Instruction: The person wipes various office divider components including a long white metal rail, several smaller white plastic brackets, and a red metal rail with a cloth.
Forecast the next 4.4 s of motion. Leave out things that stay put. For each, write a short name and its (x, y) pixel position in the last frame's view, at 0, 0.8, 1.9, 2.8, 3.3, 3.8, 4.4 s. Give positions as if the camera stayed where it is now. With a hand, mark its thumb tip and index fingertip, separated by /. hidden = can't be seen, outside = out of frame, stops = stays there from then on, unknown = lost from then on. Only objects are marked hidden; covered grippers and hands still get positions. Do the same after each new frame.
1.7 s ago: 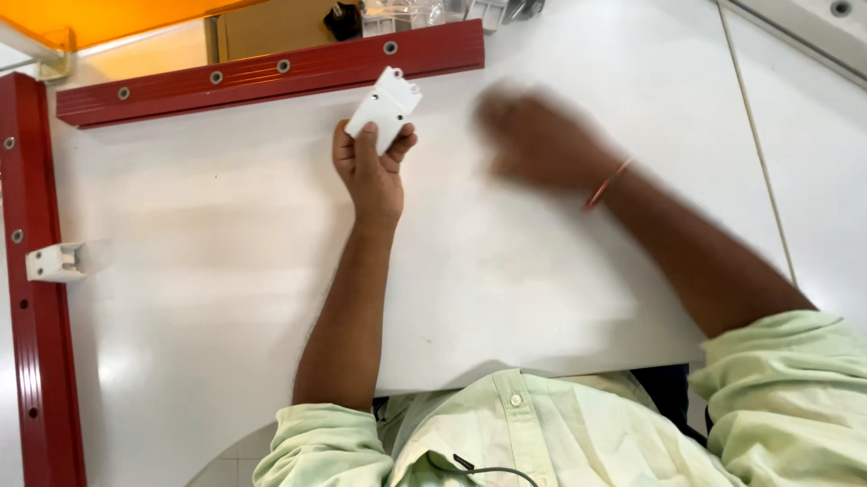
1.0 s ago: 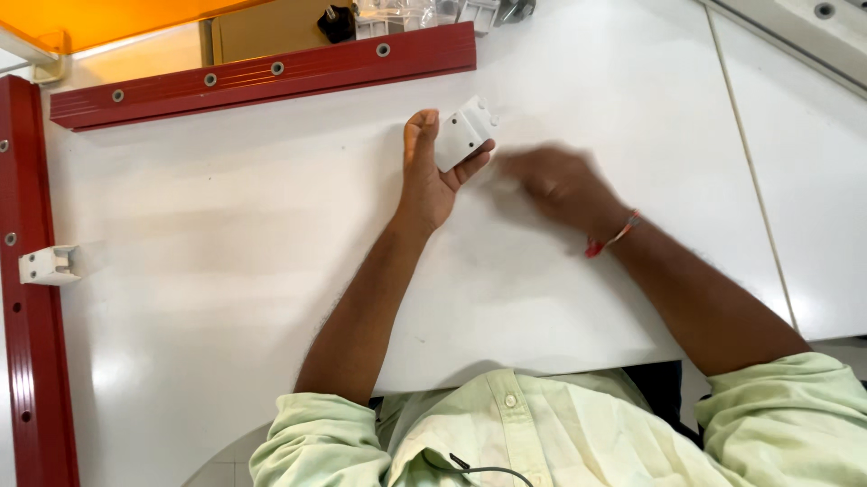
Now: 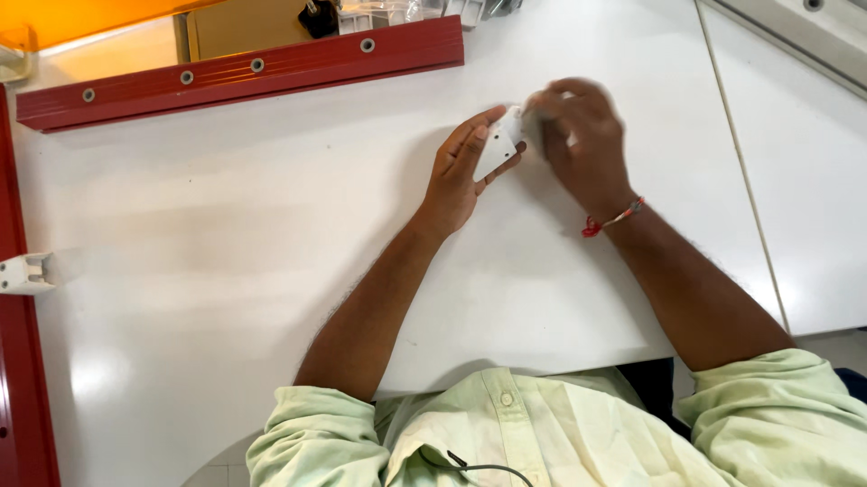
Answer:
white plastic bracket: (499, 143) (515, 152) (517, 173) (514, 167) (514, 181) (515, 138) (515, 125)
crumpled beige cloth: (534, 129) (533, 131) (535, 153) (514, 152) (491, 144) (487, 131) (468, 125)
left hand: (481, 127)/(506, 109) (523, 195)/(530, 121) (522, 196)/(525, 119) (526, 194)/(519, 113) (500, 170)/(491, 145) (480, 135)/(509, 132) (481, 131)/(492, 131)
right hand: (549, 122)/(538, 105) (507, 178)/(501, 172) (540, 148)/(526, 136) (506, 188)/(505, 170) (512, 159)/(514, 147) (533, 122)/(542, 121) (525, 127)/(544, 129)

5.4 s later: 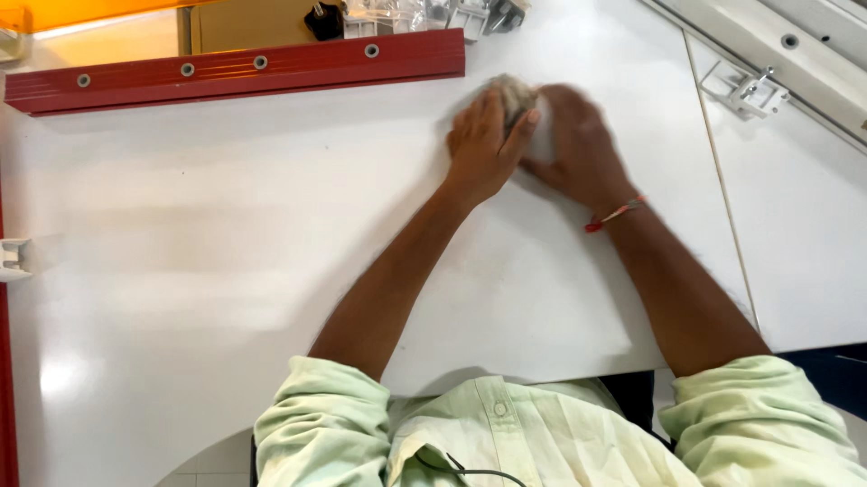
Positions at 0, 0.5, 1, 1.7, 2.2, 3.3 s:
crumpled beige cloth: (512, 99) (523, 90) (527, 91) (533, 96) (532, 101) (537, 102)
clear plastic bag: hidden hidden hidden outside hidden (668, 56)
left hand: (526, 119)/(499, 89) (528, 128)/(516, 83) (530, 134)/(522, 96) (529, 120)/(521, 87) (529, 122)/(521, 92) (532, 126)/(524, 100)

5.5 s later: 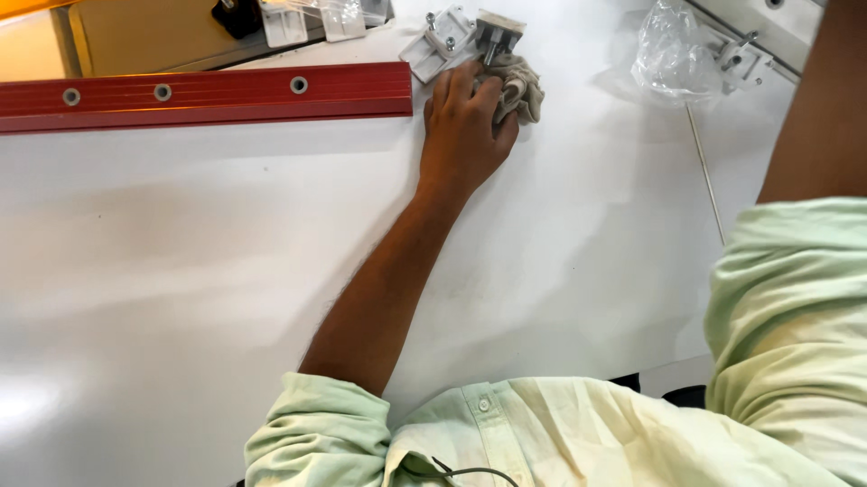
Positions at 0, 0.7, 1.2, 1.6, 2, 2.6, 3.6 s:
white plastic bracket: (438, 45) (438, 45) (438, 45) (438, 45) (438, 45) (438, 45) (465, 35)
crumpled beige cloth: (516, 89) (510, 87) (497, 91) (493, 102) (547, 138) (782, 100) (503, 70)
grey metal bracket with cream end: (497, 37) (497, 37) (497, 37) (512, 48) (569, 135) (842, 81) (819, 118)
clear plastic bag: (675, 57) (594, 52) (549, 50) hidden hidden hidden (793, 162)
left hand: (511, 119)/(498, 87) (510, 113)/(502, 87) (488, 98)/(485, 80) (471, 100)/(475, 100) (556, 125)/(554, 92) (777, 91)/(776, 79) (466, 45)/(460, 36)
right hand: (652, 13)/outside (553, 103)/(533, 79) (531, 55)/(547, 15) (507, 67)/(518, 40) (563, 153)/(564, 112) (817, 89)/(854, 64) (504, 92)/(499, 67)

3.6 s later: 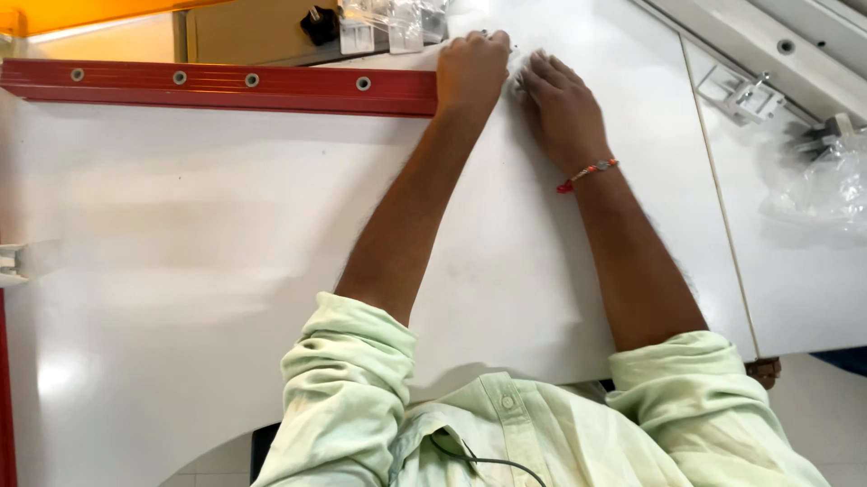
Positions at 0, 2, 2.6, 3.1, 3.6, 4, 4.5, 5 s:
white plastic bracket: (499, 47) (474, 107) (477, 106) (489, 113) (496, 116) (493, 117) (499, 113) (475, 109)
crumpled beige cloth: (528, 74) hidden (511, 123) (516, 113) (506, 67) (520, 105) (508, 71) (496, 88)
left hand: (498, 56)/(494, 48) (456, 99)/(477, 89) (464, 95)/(480, 89) (487, 109)/(482, 86) (493, 115)/(495, 92) (492, 112)/(499, 97) (489, 116)/(495, 86) (482, 107)/(481, 98)

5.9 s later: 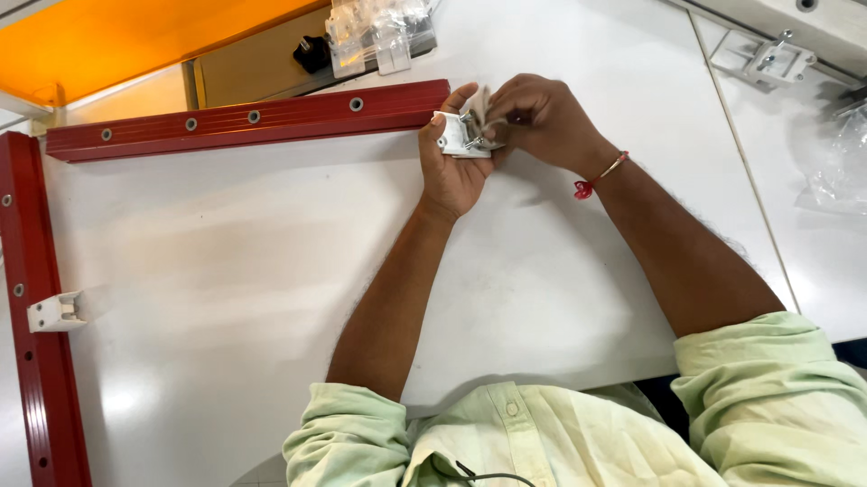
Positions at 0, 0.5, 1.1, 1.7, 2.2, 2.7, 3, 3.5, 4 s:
crumpled beige cloth: (484, 114) (461, 123) (463, 115) (459, 125) (471, 122) (472, 116) (482, 103) (496, 96) (488, 126)
left hand: (439, 112)/(473, 86) (441, 114)/(478, 85) (446, 110)/(480, 84) (433, 101)/(478, 82) (441, 100)/(474, 79) (425, 98)/(465, 75) (433, 99)/(469, 77) (439, 96)/(473, 76) (444, 97)/(472, 78)
right hand: (488, 132)/(486, 123) (485, 145)/(476, 132) (479, 136)/(472, 122) (483, 137)/(469, 130) (494, 129)/(481, 123) (503, 125)/(490, 119) (513, 113)/(500, 103) (513, 112)/(498, 103) (495, 149)/(485, 127)

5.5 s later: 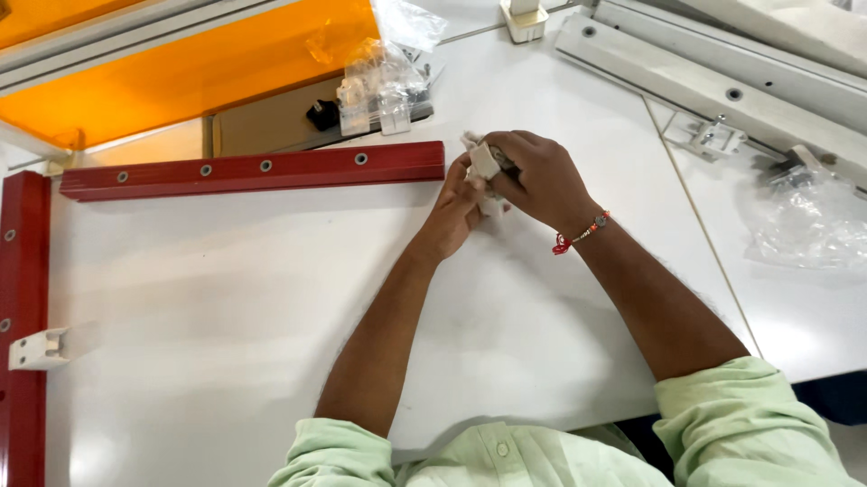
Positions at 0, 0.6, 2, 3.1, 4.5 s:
white plastic bracket: (485, 161) (483, 167) (461, 151) (464, 154) (557, 125)
crumpled beige cloth: (488, 193) (490, 196) (477, 162) (460, 184) (533, 206)
left hand: (468, 177)/(484, 153) (489, 190)/(486, 158) (449, 157)/(456, 168) (437, 153)/(447, 165) (546, 214)/(522, 146)
right hand: (489, 174)/(485, 147) (491, 182)/(494, 164) (482, 179)/(477, 175) (478, 199)/(475, 199) (566, 133)/(572, 110)

